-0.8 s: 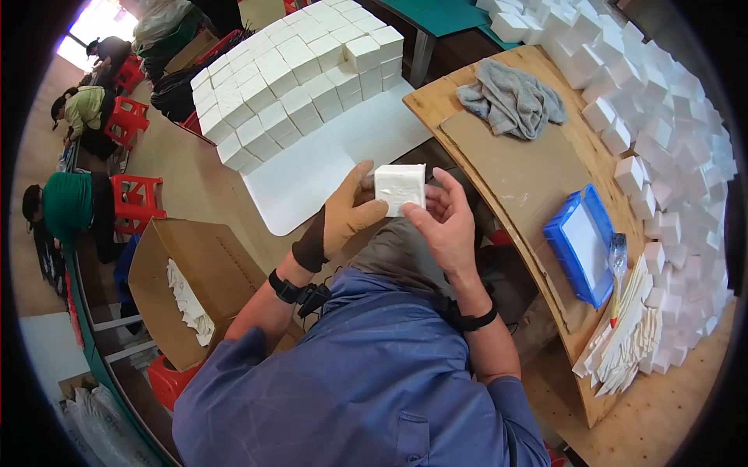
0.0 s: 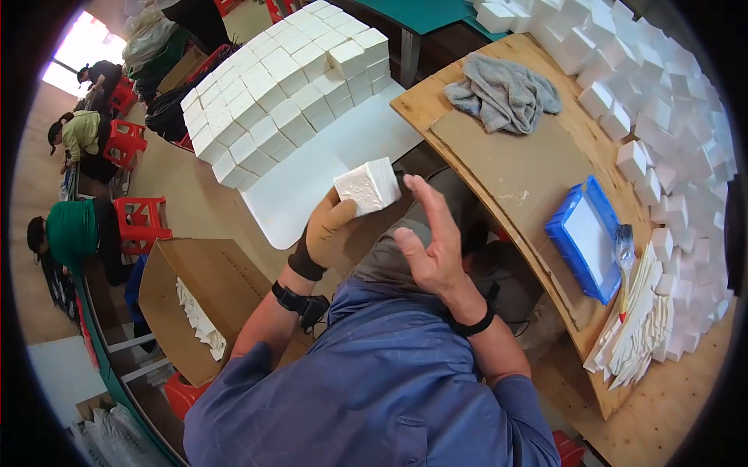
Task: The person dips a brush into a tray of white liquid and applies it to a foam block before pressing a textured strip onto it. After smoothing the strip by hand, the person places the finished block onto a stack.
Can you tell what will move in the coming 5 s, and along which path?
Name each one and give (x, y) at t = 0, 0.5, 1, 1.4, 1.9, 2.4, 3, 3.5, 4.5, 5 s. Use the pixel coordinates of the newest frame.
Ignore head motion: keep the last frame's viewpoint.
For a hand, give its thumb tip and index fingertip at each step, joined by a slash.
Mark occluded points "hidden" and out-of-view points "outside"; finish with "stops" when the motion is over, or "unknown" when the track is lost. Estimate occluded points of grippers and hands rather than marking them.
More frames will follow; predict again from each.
white foam block wrapped in textured strip: (367, 187) (310, 176) (314, 172) (316, 173) (310, 175) (400, 202) (410, 204) (399, 199) (390, 210) (376, 197)
left hand: (350, 202)/(363, 174) (319, 192)/(307, 159) (338, 174)/(326, 145) (339, 178)/(329, 147) (322, 187)/(303, 154) (374, 201)/(399, 193) (409, 219)/(399, 183) (407, 222)/(392, 180) (411, 253)/(416, 228) (390, 236)/(388, 191)
right hand: (398, 228)/(409, 184) (422, 235)/(425, 218) (428, 236)/(430, 224) (426, 237)/(428, 225) (447, 244)/(449, 233) (411, 251)/(435, 199) (435, 229)/(448, 191) (435, 226)/(443, 193) (401, 243)/(433, 184) (410, 246)/(434, 194)

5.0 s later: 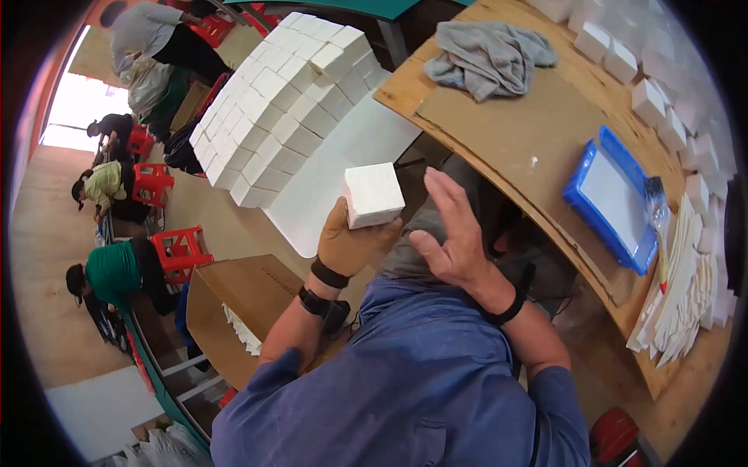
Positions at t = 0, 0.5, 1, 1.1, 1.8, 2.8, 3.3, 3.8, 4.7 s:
white foam block wrapped in textured strip: (374, 194) (395, 219) (403, 228) (402, 228) (337, 170) (304, 76) (308, 79) (308, 79) hidden
left hand: (395, 231)/(386, 186) (388, 247)/(367, 179) (394, 251)/(381, 195) (395, 251)/(381, 195) (336, 188)/(331, 158) (318, 83)/(305, 63) (315, 84)/(306, 71) (310, 88)/(304, 74) (358, 57)/(362, 28)
right hand: (408, 240)/(425, 181) (404, 255)/(417, 185) (409, 260)/(417, 198) (410, 262)/(417, 195) (449, 217)/(448, 186) (462, 212)/(462, 199) stops

